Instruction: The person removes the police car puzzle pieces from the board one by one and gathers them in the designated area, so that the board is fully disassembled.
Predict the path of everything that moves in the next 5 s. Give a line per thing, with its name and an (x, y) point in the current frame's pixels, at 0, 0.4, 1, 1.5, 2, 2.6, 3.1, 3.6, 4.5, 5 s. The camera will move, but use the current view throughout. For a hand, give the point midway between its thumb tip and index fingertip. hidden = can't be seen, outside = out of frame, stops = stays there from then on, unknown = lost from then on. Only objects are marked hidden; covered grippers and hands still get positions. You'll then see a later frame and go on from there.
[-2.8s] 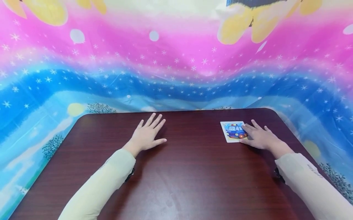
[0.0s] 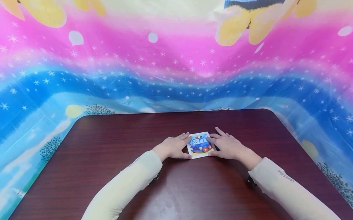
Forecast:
police car puzzle board: (200, 145) (195, 150) (186, 158) (181, 168) (180, 172) stops
blue corner puzzle piece with sun: (191, 139) (187, 142) (178, 150) (173, 158) (171, 162) stops
puzzle piece with siren lights: (198, 137) (194, 141) (186, 149) (180, 157) (179, 161) stops
blue sky corner puzzle piece: (205, 136) (201, 140) (193, 149) (189, 157) (188, 161) stops
puzzle piece with car hood: (193, 146) (188, 150) (179, 159) (172, 168) (171, 173) stops
right hand: (209, 147) (205, 151) (199, 161) (195, 171) (193, 177) (183, 160) (176, 165) (172, 167) stops

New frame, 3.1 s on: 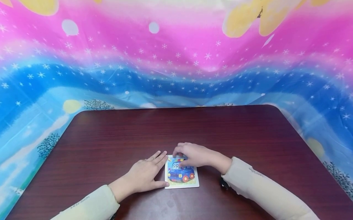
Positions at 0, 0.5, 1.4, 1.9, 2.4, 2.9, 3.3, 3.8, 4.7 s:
blue corner puzzle piece with sun: (172, 161) (172, 161) (172, 162) (172, 161) (172, 161) (172, 161) (175, 155) (185, 153) (204, 151)
right hand: (178, 163) (174, 165) (174, 165) (174, 163) (175, 161) (175, 158) (178, 153) (189, 150) (207, 149)

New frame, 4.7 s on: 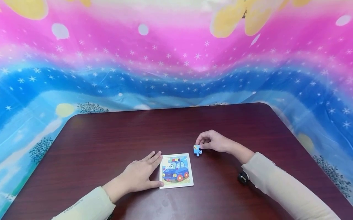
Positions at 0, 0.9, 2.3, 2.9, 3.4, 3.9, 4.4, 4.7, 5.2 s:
right hand: (201, 147) (203, 148) (175, 159) (173, 165) (174, 165) (174, 165) (174, 162) (173, 162) (176, 156)

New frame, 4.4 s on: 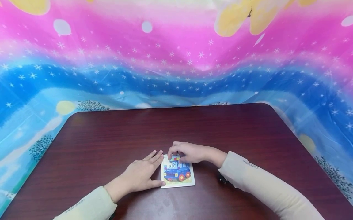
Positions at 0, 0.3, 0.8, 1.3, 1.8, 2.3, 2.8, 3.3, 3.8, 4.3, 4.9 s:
puzzle piece with siren lights: (176, 159) (176, 159) (179, 155) (184, 152) (192, 150) (202, 148) (210, 150) (212, 150) stops
right hand: (175, 162) (175, 162) (178, 156) (183, 152) (191, 149) (201, 148) (210, 149) (212, 149) (213, 148) (198, 148) (183, 158)

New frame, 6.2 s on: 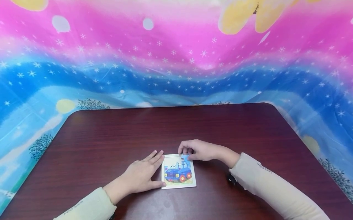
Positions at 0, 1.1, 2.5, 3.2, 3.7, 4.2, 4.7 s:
blue sky corner puzzle piece: (185, 158) (198, 151) (228, 151) stops
right hand: (185, 158) (199, 148) (230, 149) (225, 143) (197, 148) (179, 160) (176, 169)

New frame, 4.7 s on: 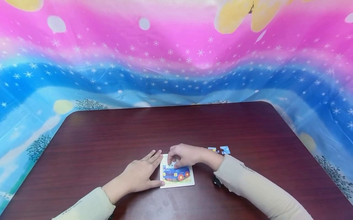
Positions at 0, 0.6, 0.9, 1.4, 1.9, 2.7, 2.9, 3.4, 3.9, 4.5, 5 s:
puzzle piece with car hood: (168, 170) (168, 170) (168, 170) (167, 170) (169, 168) (188, 158) (193, 157) (202, 161) (203, 163) stops
right hand: (174, 168) (174, 168) (173, 167) (172, 168) (172, 165) (192, 156) (197, 156) (205, 159) (207, 160) (198, 158) (181, 163)

